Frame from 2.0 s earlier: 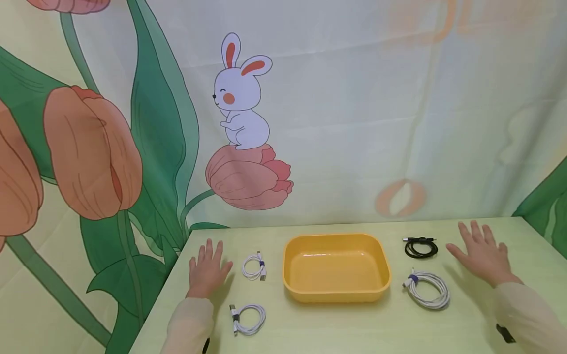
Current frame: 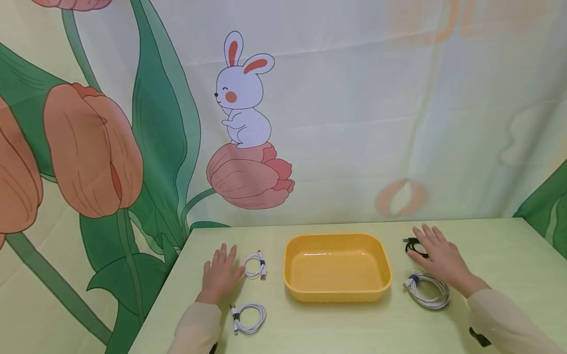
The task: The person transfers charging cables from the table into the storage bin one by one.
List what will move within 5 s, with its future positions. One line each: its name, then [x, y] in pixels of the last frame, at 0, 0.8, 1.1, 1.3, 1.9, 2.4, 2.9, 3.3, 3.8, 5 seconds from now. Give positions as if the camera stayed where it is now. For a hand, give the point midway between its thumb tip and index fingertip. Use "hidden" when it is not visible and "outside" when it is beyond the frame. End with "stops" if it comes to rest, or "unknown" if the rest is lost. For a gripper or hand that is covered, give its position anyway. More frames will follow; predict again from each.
right hand: [391, 232] [377, 240] [373, 242] [372, 244] [370, 244] [369, 242] [368, 242] stops

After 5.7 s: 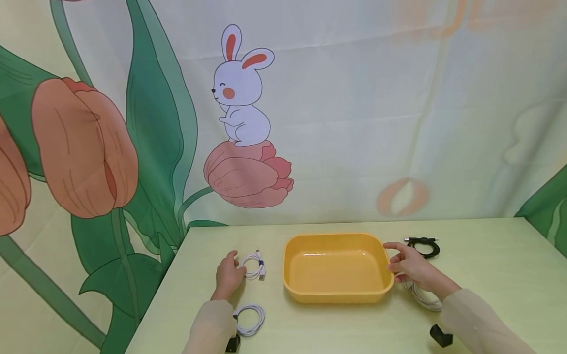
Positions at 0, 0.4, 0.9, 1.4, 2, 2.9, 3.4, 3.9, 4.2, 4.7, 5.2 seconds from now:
left hand: [239, 250] [238, 250] [237, 250] [241, 254] [243, 254] [247, 254] [249, 255] [250, 256] [250, 255] [251, 253] [252, 249]

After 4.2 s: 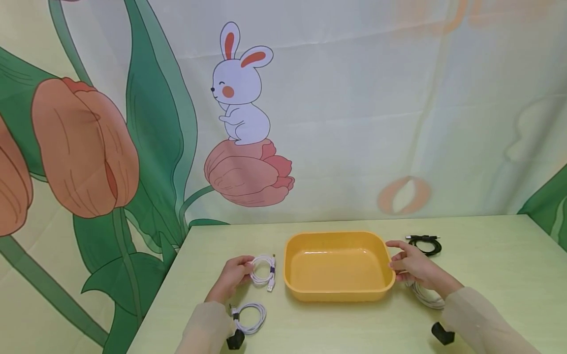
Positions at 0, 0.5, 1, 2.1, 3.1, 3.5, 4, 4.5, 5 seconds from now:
small white coiled cable with blue strap: [263, 270] [264, 268] [265, 266] [275, 259] [293, 258] [298, 260] [303, 262] [306, 266] [310, 270]
left hand: [252, 253] [252, 252] [253, 248] [262, 242] [279, 240] [285, 240] [290, 241] [295, 244] [300, 248]

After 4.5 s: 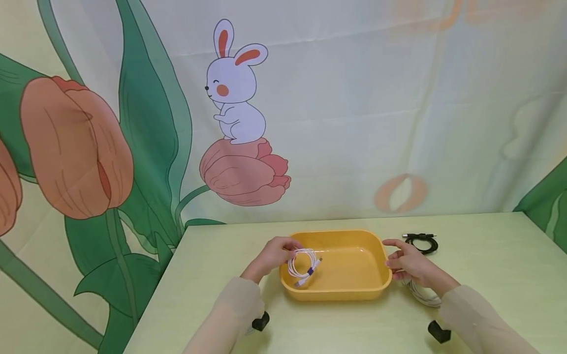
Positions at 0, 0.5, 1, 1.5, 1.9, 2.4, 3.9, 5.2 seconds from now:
small white coiled cable with blue strap: [303, 265] [307, 269] [308, 273] [308, 276] [310, 278] [313, 280] stops
left hand: [291, 243] [297, 247] [300, 250] [300, 254] [302, 257] [307, 260] [315, 263] [301, 256]

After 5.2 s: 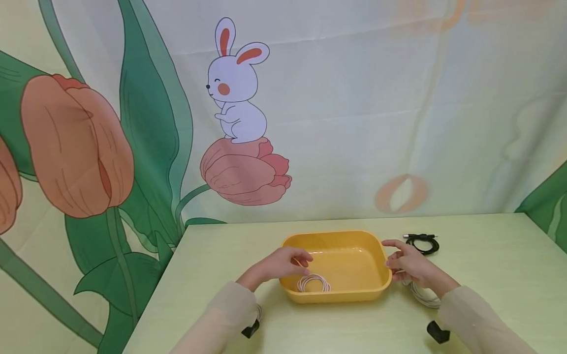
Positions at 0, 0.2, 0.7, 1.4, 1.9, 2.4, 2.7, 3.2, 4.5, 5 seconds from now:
left hand: [302, 256] [299, 258] [293, 260] [275, 267] [264, 271] [257, 278] [255, 281] [253, 285] [250, 290] [248, 291]

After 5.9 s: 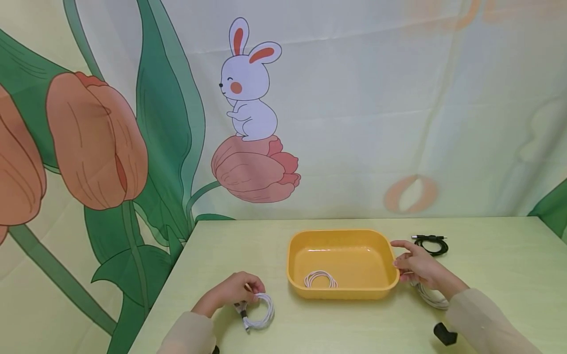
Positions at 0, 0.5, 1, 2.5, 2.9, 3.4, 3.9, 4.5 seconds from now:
white coiled cable with black strap: [257, 312] [261, 304] [262, 299] [281, 273] [288, 268] [296, 263] [301, 260] [307, 257]
left hand: [257, 283] [260, 277] [260, 273] [272, 252] [277, 249] [282, 245] [286, 243] [292, 241]

